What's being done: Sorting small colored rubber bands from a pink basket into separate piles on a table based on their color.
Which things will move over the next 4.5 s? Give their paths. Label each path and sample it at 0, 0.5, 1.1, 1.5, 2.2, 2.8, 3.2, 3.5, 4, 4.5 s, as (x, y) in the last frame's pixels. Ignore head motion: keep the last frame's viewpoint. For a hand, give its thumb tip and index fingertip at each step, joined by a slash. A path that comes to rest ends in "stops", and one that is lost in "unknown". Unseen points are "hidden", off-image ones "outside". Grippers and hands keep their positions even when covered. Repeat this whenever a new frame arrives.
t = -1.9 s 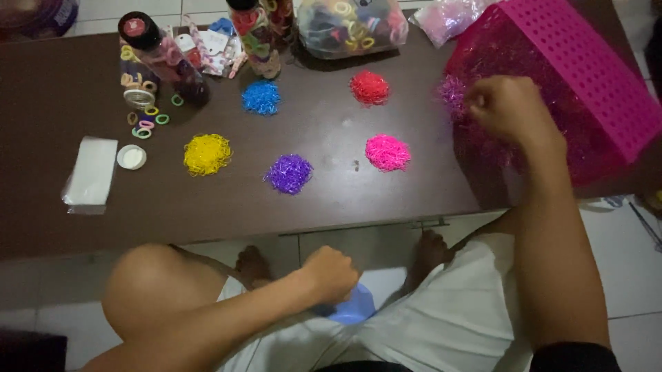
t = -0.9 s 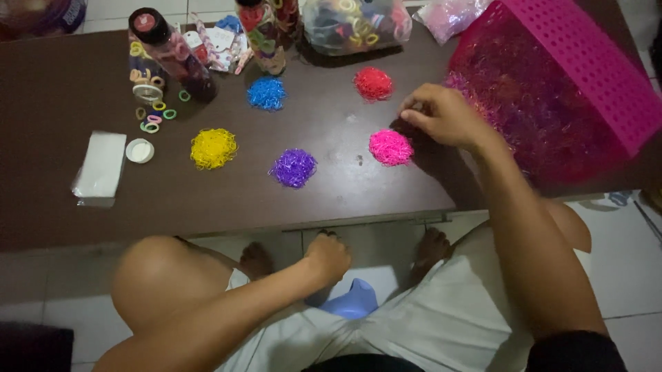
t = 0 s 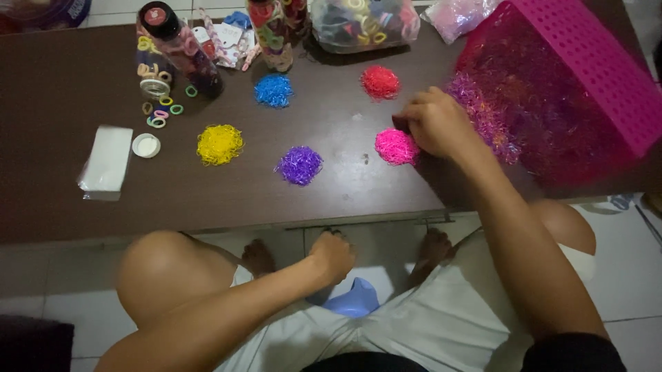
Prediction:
small purple rubber band: hidden hidden hidden (444, 107) (362, 164) hidden hidden hidden hidden hidden
small yellow rubber band: hidden hidden hidden hidden hidden hidden hidden hidden (459, 112) (356, 165)
left hand: (341, 268)/(333, 264) (341, 268)/(335, 264) (338, 264)/(333, 265) (342, 264)/(335, 266) (361, 180)/(360, 162) (304, 147)/(301, 143) (300, 151)/(296, 148) (306, 150)/(298, 143) (316, 155)/(309, 140) (359, 176)/(355, 162)
right hand: (410, 120)/(404, 124) (367, 159)/(375, 127) (416, 107)/(413, 94) (448, 107)/(444, 102) (364, 174)/(361, 148) (471, 101)/(456, 86) (479, 125)/(473, 115) (478, 131)/(463, 125) (467, 120)/(455, 108) (353, 170)/(355, 161)

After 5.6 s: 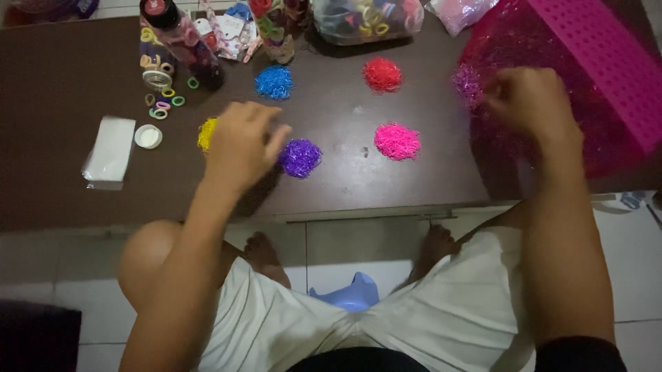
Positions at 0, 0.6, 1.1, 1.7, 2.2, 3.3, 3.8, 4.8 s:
left hand: (288, 130)/(279, 112) (329, 167)/(321, 141) stops
right hand: (486, 98)/(485, 90) (515, 77)/(501, 78) (520, 96)/(505, 79) (509, 141)/(523, 139) (509, 142)/(512, 145) (486, 125)/(485, 121) (472, 120)/(478, 112) (473, 113)/(474, 109)

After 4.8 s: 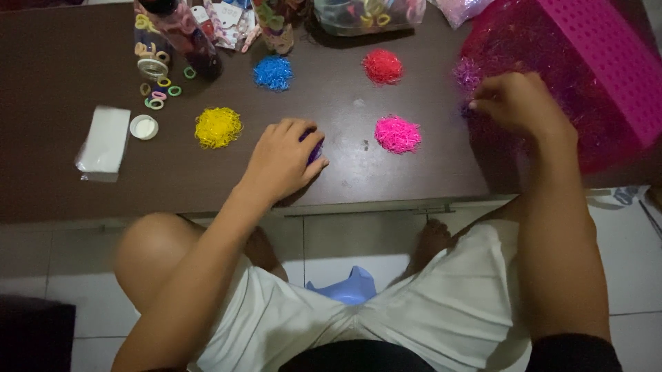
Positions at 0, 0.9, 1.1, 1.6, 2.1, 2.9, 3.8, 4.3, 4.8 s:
small blue rubber band: hidden hidden hidden (473, 108) (472, 98) (414, 101) (269, 66) hidden hidden
left hand: (326, 162)/(321, 135) (326, 162)/(321, 135) (326, 161)/(321, 135) (326, 162)/(321, 137) (327, 162)/(322, 135) (412, 102)/(408, 104) (265, 66)/(259, 73) (285, 74)/(280, 53) (309, 102)/(307, 83)
right hand: (474, 106)/(474, 102) (466, 118)/(470, 112) (471, 111)/(471, 106) (479, 114)/(475, 110) (477, 101)/(473, 106) (459, 101)/(455, 104) (477, 92)/(468, 90) (478, 94)/(470, 89) (469, 96)/(474, 90)

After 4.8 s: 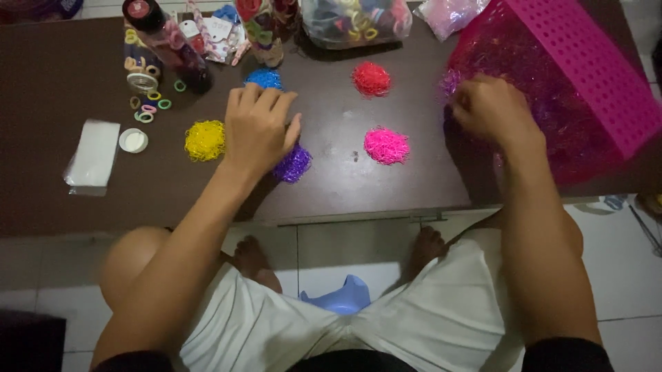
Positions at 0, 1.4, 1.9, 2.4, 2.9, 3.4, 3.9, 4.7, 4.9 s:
small pink rubber band: hidden hidden hidden hidden (453, 110) (400, 124) (398, 112) hidden hidden
left hand: (296, 115)/(294, 97) (351, 143)/(351, 139) (365, 181)/(357, 177) (367, 183)/(358, 176) (359, 183)/(352, 168) (346, 167)/(341, 156) (317, 133)/(310, 120) (303, 154)/(289, 136) (305, 151)/(288, 135)
right hand: (455, 107)/(460, 101) (381, 135)/(380, 128) (408, 75)/(400, 67) (461, 117)/(451, 112) (463, 112)/(456, 113) (405, 131)/(400, 122) (399, 116)/(396, 111) (423, 108)/(417, 93) (469, 102)/(461, 95)

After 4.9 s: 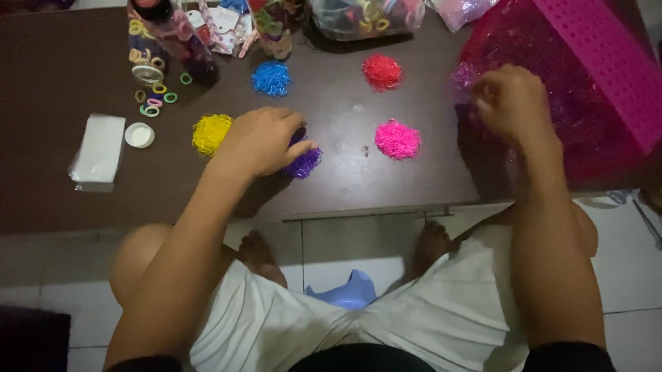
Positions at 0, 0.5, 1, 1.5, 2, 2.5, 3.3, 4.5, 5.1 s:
small purple rubber band: hidden (451, 124) (426, 113) (354, 154) (321, 143) hidden hidden hidden hidden
left hand: (315, 147)/(297, 130) (313, 147)/(302, 128) (312, 142)/(303, 127) (353, 155)/(352, 148) (320, 142)/(320, 142) (311, 141)/(304, 136) (318, 142)/(303, 130) (363, 147)/(360, 129) (329, 129)/(327, 124)
right hand: (482, 97)/(473, 89) (447, 130)/(457, 125) (426, 119)/(431, 113) (359, 159)/(357, 155) (378, 137)/(381, 127) (487, 91)/(480, 84) (492, 98)/(492, 97) (384, 135)/(384, 130) (384, 131)/(384, 128)

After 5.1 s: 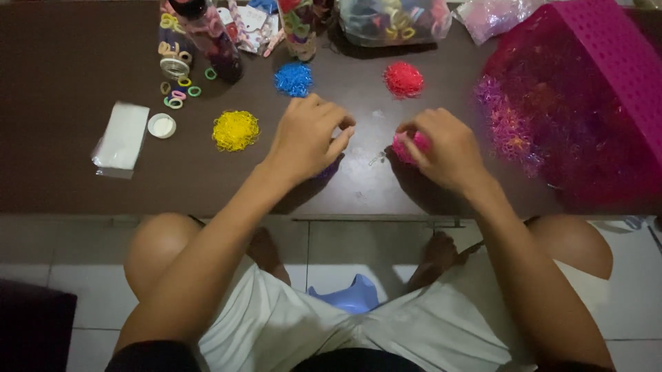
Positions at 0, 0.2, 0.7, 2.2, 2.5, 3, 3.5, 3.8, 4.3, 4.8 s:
small blue rubber band: hidden hidden hidden hidden (490, 101) (389, 134) (336, 100) (290, 74) hidden hidden
left hand: (349, 131)/(347, 127) (349, 140)/(346, 132) (369, 147)/(372, 141) (306, 134)/(302, 125) (309, 131)/(305, 121) (390, 137)/(389, 130) (336, 106)/(338, 98) (286, 75)/(288, 71) (345, 125)/(348, 117) (361, 139)/(354, 136)
right hand: (403, 138)/(403, 134) (388, 163)/(386, 150) (376, 148)/(377, 148) (488, 110)/(499, 105) (494, 101)/(500, 101) (391, 136)/(392, 135) (408, 128)/(404, 119) (506, 93)/(503, 85) (489, 113)/(487, 108) (488, 106)/(495, 104)

